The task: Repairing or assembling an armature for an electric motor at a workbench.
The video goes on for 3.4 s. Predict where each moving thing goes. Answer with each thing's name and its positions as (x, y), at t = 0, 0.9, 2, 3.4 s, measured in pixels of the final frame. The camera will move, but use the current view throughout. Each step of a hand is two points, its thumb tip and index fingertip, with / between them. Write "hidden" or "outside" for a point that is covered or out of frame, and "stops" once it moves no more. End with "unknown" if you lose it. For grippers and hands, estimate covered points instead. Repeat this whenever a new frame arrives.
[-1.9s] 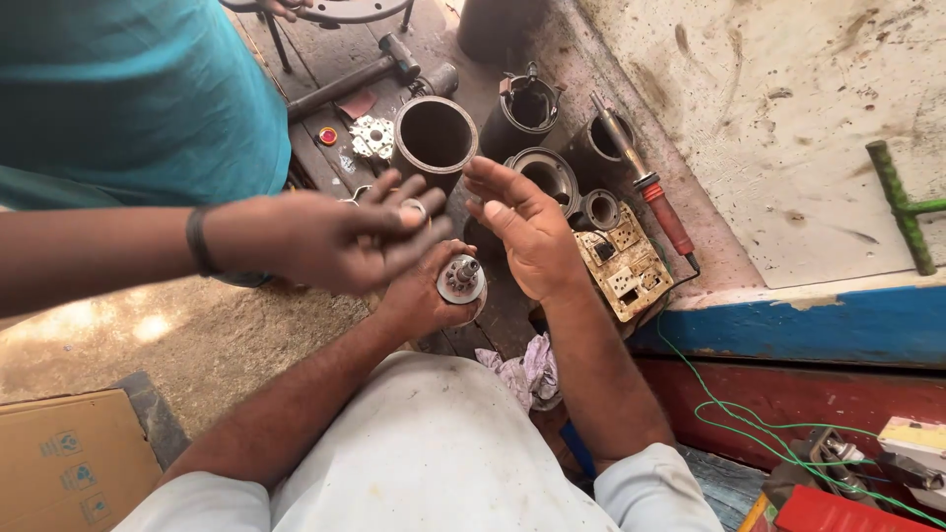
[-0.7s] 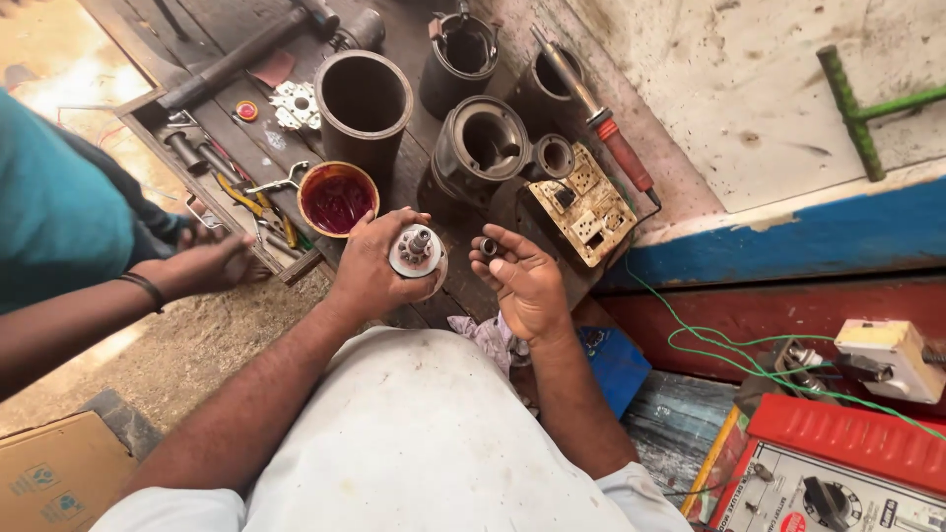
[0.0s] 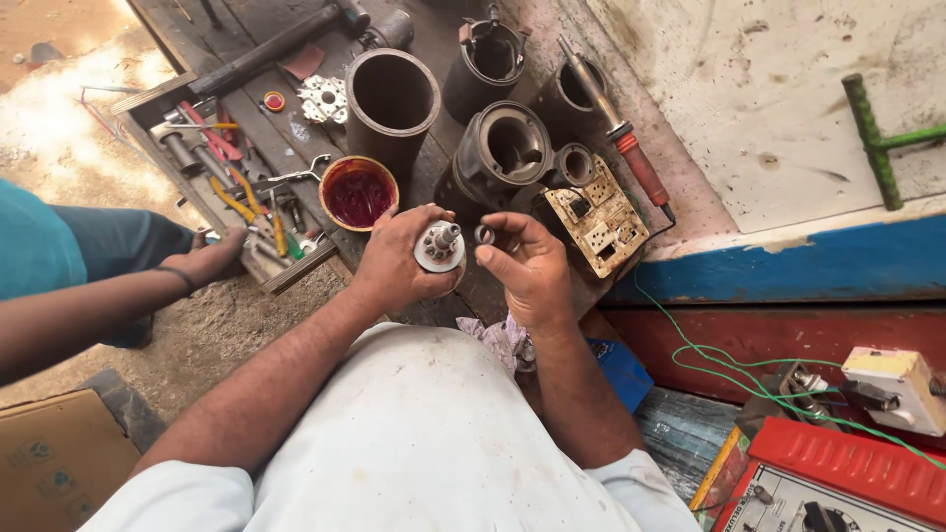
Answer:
motor armature with shaft and round end plate: (440, 245) (442, 244) (447, 223) (456, 228)
small metal ring collar: (483, 233) (453, 231) hidden hidden
left hand: (456, 274)/(448, 218) (452, 275)/(446, 214) (461, 249)/(447, 202) (458, 245)/(452, 204)
right hand: (483, 253)/(489, 222) (451, 254)/(453, 218) (482, 321)/(478, 306) (482, 307)/(413, 254)

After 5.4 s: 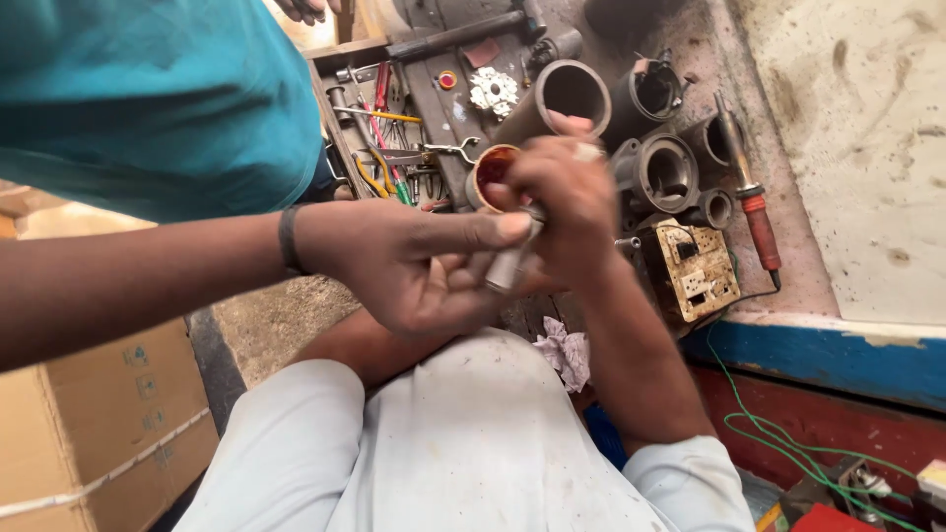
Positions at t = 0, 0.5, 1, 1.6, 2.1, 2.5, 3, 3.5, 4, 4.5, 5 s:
motor armature with shaft and round end plate: (624, 245) (587, 253) (616, 245) (619, 247) (622, 249) (608, 245) (603, 251) (601, 252) (603, 243) (577, 237) (581, 241)
red-handled pliers: (525, 229) (623, 375) (544, 314) (536, 326) (549, 313) (563, 334) (591, 315) (592, 226) (593, 228) (559, 286) (564, 279)
left hand: (505, 214)/(514, 228) (585, 279)/(596, 231) (594, 238)/(624, 262) (625, 239)/(637, 242) (618, 241)/(630, 242) (599, 259)/(608, 245) (591, 271)/(605, 256) (570, 246)/(588, 249) (502, 261)/(518, 256) (577, 227)/(579, 213) (582, 233)/(581, 219)
right hand: (505, 189)/(524, 188) (641, 358)/(636, 343) (544, 322)/(567, 297) (536, 334)/(550, 332) (559, 331)/(565, 334) (563, 340)/(567, 339) (594, 335)/(591, 322) (598, 251)/(606, 230) (594, 248)/(603, 230) (612, 323)/(624, 269) (619, 315)/(646, 257)

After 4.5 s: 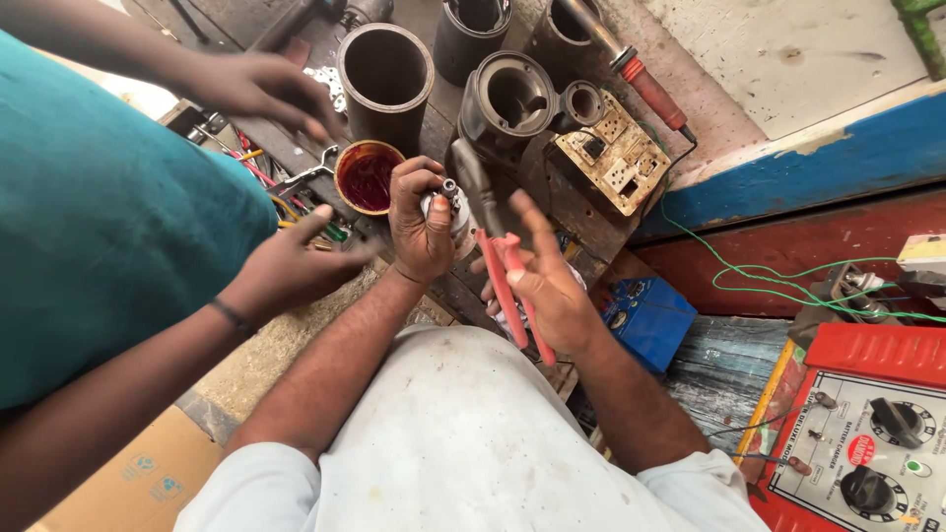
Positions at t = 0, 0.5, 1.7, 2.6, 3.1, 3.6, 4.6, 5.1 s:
motor armature with shaft and round end plate: (448, 205) (454, 207) (440, 206) (433, 211) (444, 223) (445, 220) (461, 214) (472, 225)
red-handled pliers: (495, 241) (498, 231) (486, 233) (477, 242) (484, 239) (490, 251) (521, 227) (518, 240)
left hand: (441, 196)/(439, 180) (447, 200)/(443, 185) (442, 194)/(435, 178) (445, 206)/(431, 186) (453, 214)/(443, 191) (451, 216)/(441, 191) (455, 210)/(446, 184) (462, 215)/(455, 192)
right hand: (516, 273)/(509, 211) (518, 263)/(522, 189) (509, 258)/(494, 220) (492, 262)/(481, 202) (498, 264)/(490, 201) (503, 278)/(495, 214) (526, 255)/(520, 195) (535, 251)/(513, 196)

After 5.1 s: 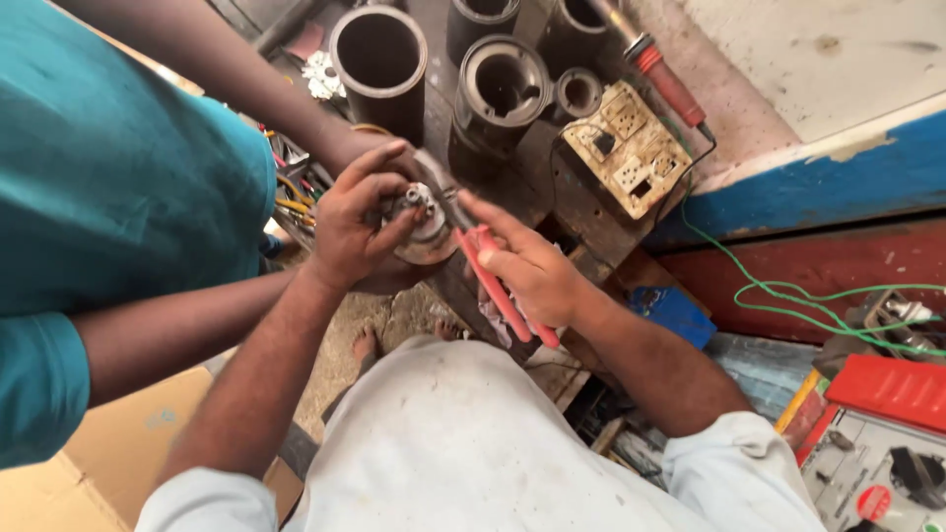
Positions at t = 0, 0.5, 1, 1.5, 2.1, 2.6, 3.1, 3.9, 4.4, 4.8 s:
motor armature with shaft and round end plate: (424, 217) (417, 213) (414, 206) (415, 192) (411, 192) (422, 202) (426, 205) (433, 184) (414, 193) (411, 195)
red-handled pliers: (471, 236) (482, 200) (464, 191) (469, 194) (461, 203) (487, 176) (499, 167) (514, 239) (491, 205) (488, 201)
left hand: (414, 206)/(406, 182) (408, 213)/(393, 192) (426, 204)/(395, 180) (439, 204)/(424, 165) (423, 186)/(385, 160) (424, 188)/(403, 172) (425, 190)/(407, 169) (439, 180)/(432, 142) (430, 174)/(422, 142) (428, 176)/(422, 147)
right hand: (487, 249)/(471, 189) (493, 219)/(476, 153) (468, 219)/(459, 153) (473, 221)/(470, 157) (471, 228)/(461, 159) (495, 214)/(479, 136) (505, 223)/(503, 152) (504, 290)/(508, 233) (493, 266)/(498, 206) (495, 256)/(496, 203)

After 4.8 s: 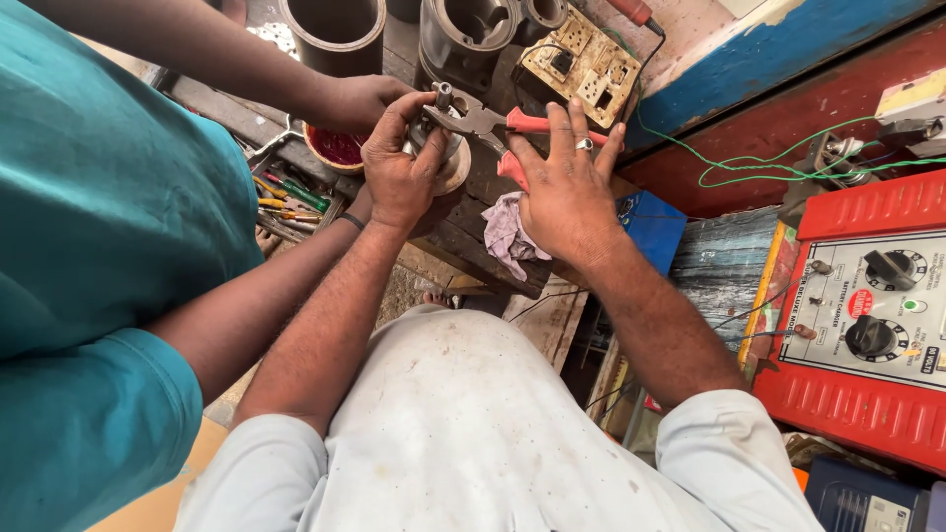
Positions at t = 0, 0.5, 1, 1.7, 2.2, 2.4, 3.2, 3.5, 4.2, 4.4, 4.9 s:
red-handled pliers: (507, 139) (504, 135) (507, 137) (509, 136) (510, 131) (505, 131) (533, 142) (487, 126) (470, 119) stops
left hand: (445, 127)/(433, 98) (446, 128)/(431, 96) (463, 133)/(445, 74) (467, 146)/(458, 100) (468, 149)/(457, 99) (470, 153)/(457, 100) (492, 165)/(524, 88) (565, 164)/(564, 87) (542, 148)/(547, 103) (545, 158)/(547, 99) (547, 160)/(541, 104)
right hand: (528, 192)/(515, 139) (529, 186)/(513, 136) (524, 180)/(520, 147) (551, 190)/(563, 103) (556, 182)/(570, 95) (561, 184)/(571, 113) (558, 193)/(573, 153) (566, 186)/(580, 125) (564, 190)/(581, 91) (553, 186)/(580, 84) (566, 170)/(576, 93)

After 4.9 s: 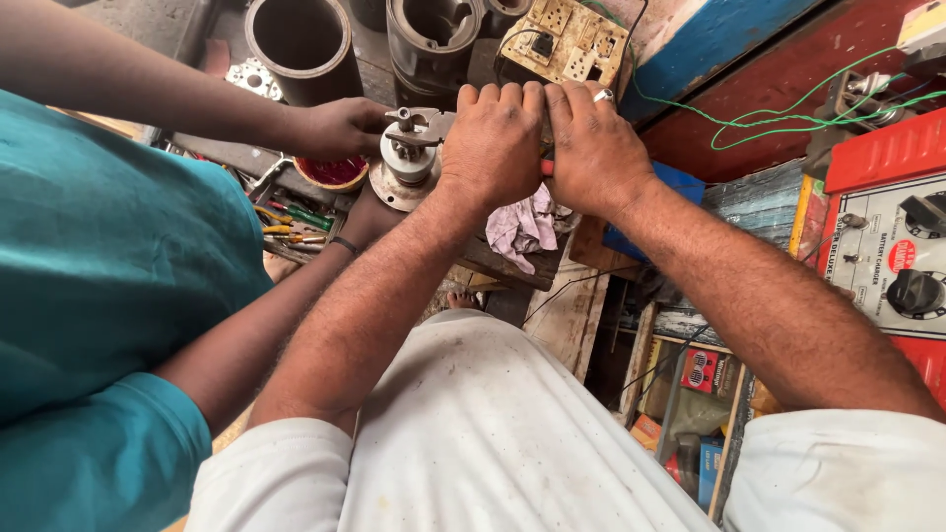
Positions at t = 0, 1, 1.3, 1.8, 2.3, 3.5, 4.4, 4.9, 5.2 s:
motor armature with shaft and round end plate: (406, 160) (427, 153) (431, 165) (429, 177) (429, 175) (432, 176) (436, 175) (437, 170) (435, 159)
red-handled pliers: (449, 130) (486, 139) (485, 141) (478, 139) (479, 140) (489, 149) stops
left hand: (538, 157)/(524, 103) (442, 141)/(406, 121) (437, 147)/(407, 141) (430, 161)/(400, 154) (433, 160)/(401, 154) (440, 159)/(407, 153) stops
right hand: (559, 165)/(558, 87) (541, 184)/(547, 122) (556, 178)/(543, 111) (561, 160)/(530, 99) (561, 161)/(529, 98) (571, 179)/(553, 120) (571, 181)/(551, 130) (571, 175)/(552, 118) (570, 180)/(556, 116)

